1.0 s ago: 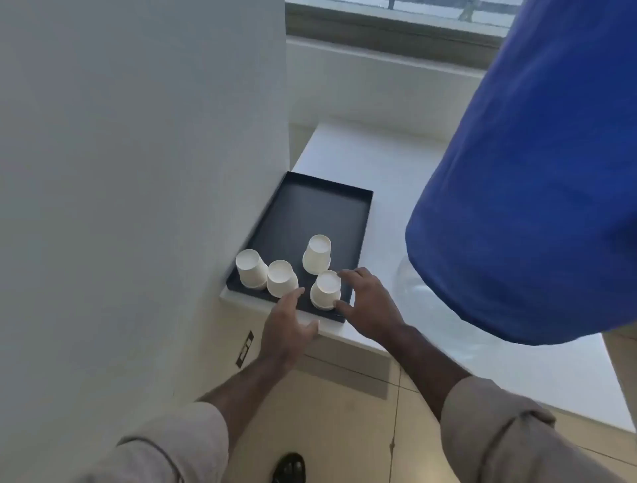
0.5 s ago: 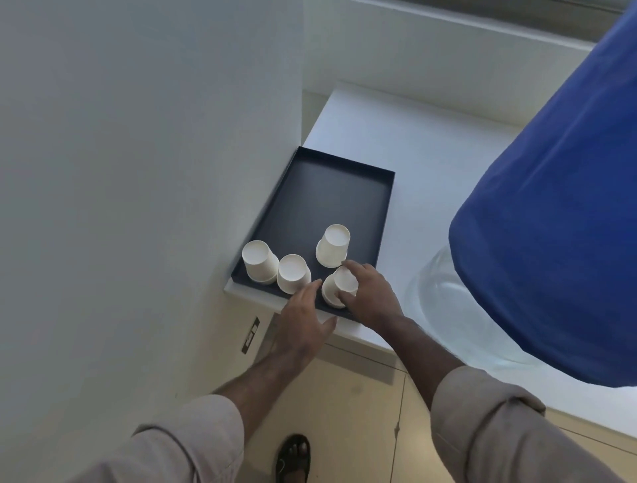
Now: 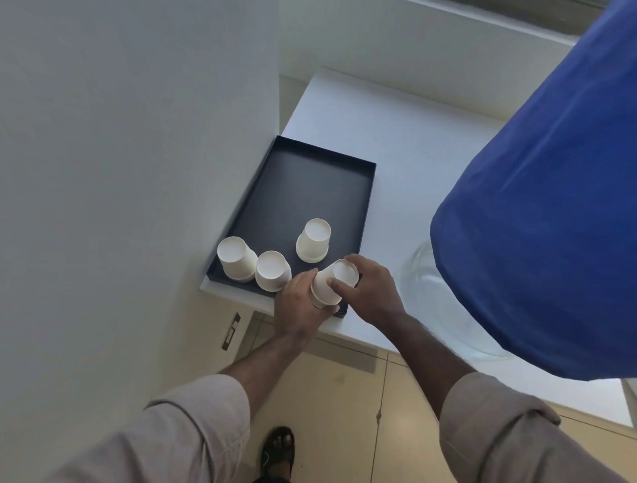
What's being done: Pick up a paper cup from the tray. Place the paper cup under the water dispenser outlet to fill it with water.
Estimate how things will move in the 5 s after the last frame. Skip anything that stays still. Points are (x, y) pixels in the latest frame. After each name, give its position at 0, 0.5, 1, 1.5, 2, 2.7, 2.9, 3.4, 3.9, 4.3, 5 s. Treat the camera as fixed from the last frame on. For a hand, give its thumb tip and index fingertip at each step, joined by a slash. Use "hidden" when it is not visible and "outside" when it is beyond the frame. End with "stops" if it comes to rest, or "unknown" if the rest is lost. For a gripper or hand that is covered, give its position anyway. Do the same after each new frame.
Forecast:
white paper cup: (337, 278) (346, 268) (359, 269) (382, 323) (401, 394) (419, 386) (422, 388) stops
white and blue dispenser tap lever: hidden hidden hidden hidden (459, 399) (448, 382) stops
left hand: (338, 306)/(317, 272) (336, 300)/(319, 279) (363, 323)/(324, 279) (418, 342)/(380, 303) (418, 410)/(392, 372) (436, 402)/(416, 372) (438, 403)/(420, 374) (439, 400)/(421, 372) (437, 399)/(418, 370) (438, 400)/(419, 371) (437, 400)/(414, 368)
right hand: (330, 280)/(339, 266) (341, 267)/(354, 250) (382, 258)/(381, 259) (411, 333)/(383, 339) (492, 403)/(477, 383) (457, 406)/(449, 395) (465, 403)/(451, 394) (460, 390)/(450, 391) (459, 387)/(451, 391) (457, 385)/(450, 389) (456, 384)/(447, 384)

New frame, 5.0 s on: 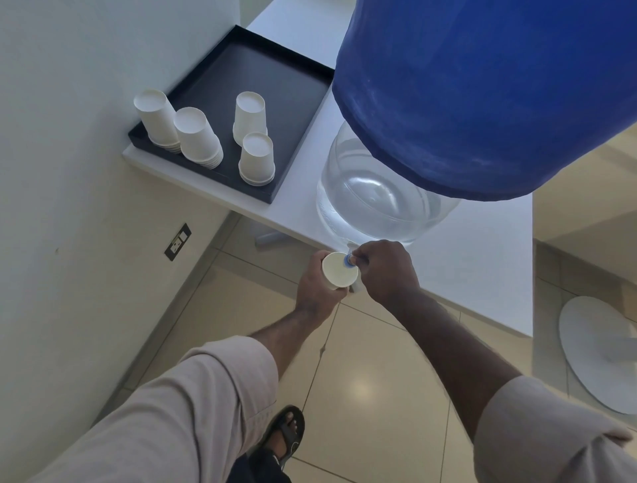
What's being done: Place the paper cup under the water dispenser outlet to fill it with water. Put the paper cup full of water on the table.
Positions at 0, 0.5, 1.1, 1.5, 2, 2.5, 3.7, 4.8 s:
white paper cup: (339, 271) (338, 272) (339, 272) (340, 273) (341, 273) (340, 272) (335, 285) (484, 291)
left hand: (350, 288)/(333, 257) (349, 289)/(330, 260) (350, 289)/(330, 259) (352, 290)/(333, 260) (353, 291)/(335, 260) (354, 289)/(337, 258) (349, 308)/(333, 273) (481, 320)/(491, 272)
right hand: (361, 256)/(354, 260) (361, 257)/(353, 261) (361, 257)/(354, 263) (360, 258)/(355, 263) (359, 256)/(355, 263) (362, 267)/(356, 260) (351, 298)/(347, 281) (504, 308)/(507, 284)

